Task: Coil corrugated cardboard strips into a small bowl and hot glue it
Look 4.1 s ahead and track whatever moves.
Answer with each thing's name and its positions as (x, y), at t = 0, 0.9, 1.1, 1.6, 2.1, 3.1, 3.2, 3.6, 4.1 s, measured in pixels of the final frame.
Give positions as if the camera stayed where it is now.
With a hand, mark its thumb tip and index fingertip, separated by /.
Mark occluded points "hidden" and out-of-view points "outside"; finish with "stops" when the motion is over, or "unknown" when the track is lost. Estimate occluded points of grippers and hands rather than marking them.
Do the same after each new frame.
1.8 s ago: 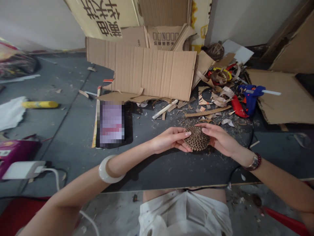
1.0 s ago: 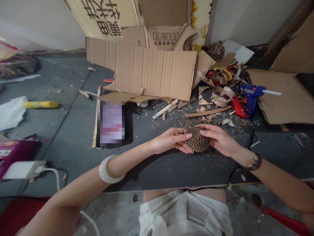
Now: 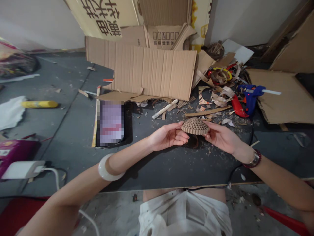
coiled corrugated cardboard bowl: (195, 127) (197, 134) (197, 134) (196, 128) (196, 128) (197, 131) (197, 131) (197, 134) (197, 134)
left hand: (181, 123)/(185, 134) (185, 129)/(187, 140) (186, 128)/(187, 139) (182, 125)/(185, 134) (182, 124)/(186, 134) (183, 127)/(186, 135) (183, 128)/(186, 134) (185, 128)/(190, 134) (188, 131)/(192, 134)

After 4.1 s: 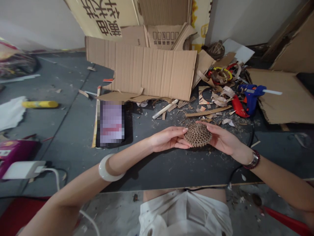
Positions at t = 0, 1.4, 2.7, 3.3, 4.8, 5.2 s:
coiled corrugated cardboard bowl: (198, 134) (195, 128) (198, 134) (197, 133) (195, 132) (193, 129)
left hand: (188, 131)/(192, 134) (182, 125)/(188, 128) (186, 130)/(188, 132) (185, 129)/(187, 128) (182, 118)/(196, 120) (185, 139)/(192, 123)
right hand: (204, 128)/(198, 123) (205, 125)/(201, 122) (206, 127)/(200, 122) (206, 127)/(199, 121) (213, 128)/(208, 121) (251, 102)/(259, 106)

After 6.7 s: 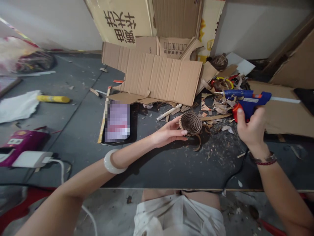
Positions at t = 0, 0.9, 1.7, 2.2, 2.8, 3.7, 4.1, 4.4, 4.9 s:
blue hot glue gun: hidden (224, 109) (216, 113) (215, 113) (219, 111) (220, 109) (221, 108) (222, 108) (225, 107)
left hand: (187, 133)/(190, 118) (186, 127)/(190, 117) (186, 125)/(190, 117) stops

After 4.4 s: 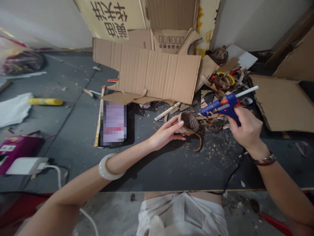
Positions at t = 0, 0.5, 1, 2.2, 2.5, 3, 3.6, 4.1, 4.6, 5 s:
blue hot glue gun: (223, 106) (226, 105) (226, 108) (214, 121) (214, 120) (214, 121) (215, 121) stops
left hand: (184, 122)/(187, 118) (184, 124)/(188, 116) (184, 124)/(184, 114) (187, 130)/(185, 113) stops
right hand: (227, 118)/(232, 104) (224, 117)/(234, 103) (225, 119)/(230, 109) (217, 129)/(217, 119) (217, 128)/(217, 119) (217, 128)/(217, 120) (218, 128)/(221, 120) stops

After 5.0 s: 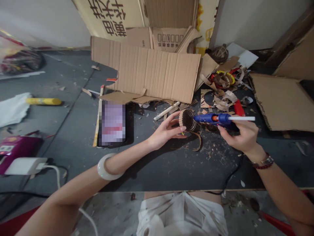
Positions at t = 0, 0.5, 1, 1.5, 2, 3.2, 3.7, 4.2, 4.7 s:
right hand: (219, 127)/(221, 117) (219, 126)/(222, 118) (220, 125)/(224, 117) (221, 125)/(225, 116) (222, 124)/(228, 117) (219, 125)/(224, 118) (219, 126)/(223, 119) (219, 126)/(222, 119) (220, 125)/(220, 116)

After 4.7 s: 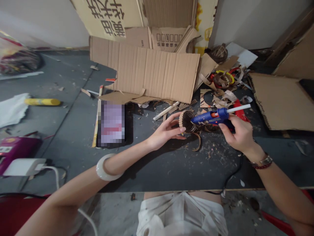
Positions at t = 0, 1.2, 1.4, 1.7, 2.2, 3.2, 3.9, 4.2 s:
blue hot glue gun: (214, 117) (216, 115) (216, 115) (218, 114) (221, 112) stops
right hand: (219, 125)/(219, 116) (218, 125)/(218, 115) (218, 125)/(219, 115) (221, 123)/(220, 113) (224, 121)/(223, 111) stops

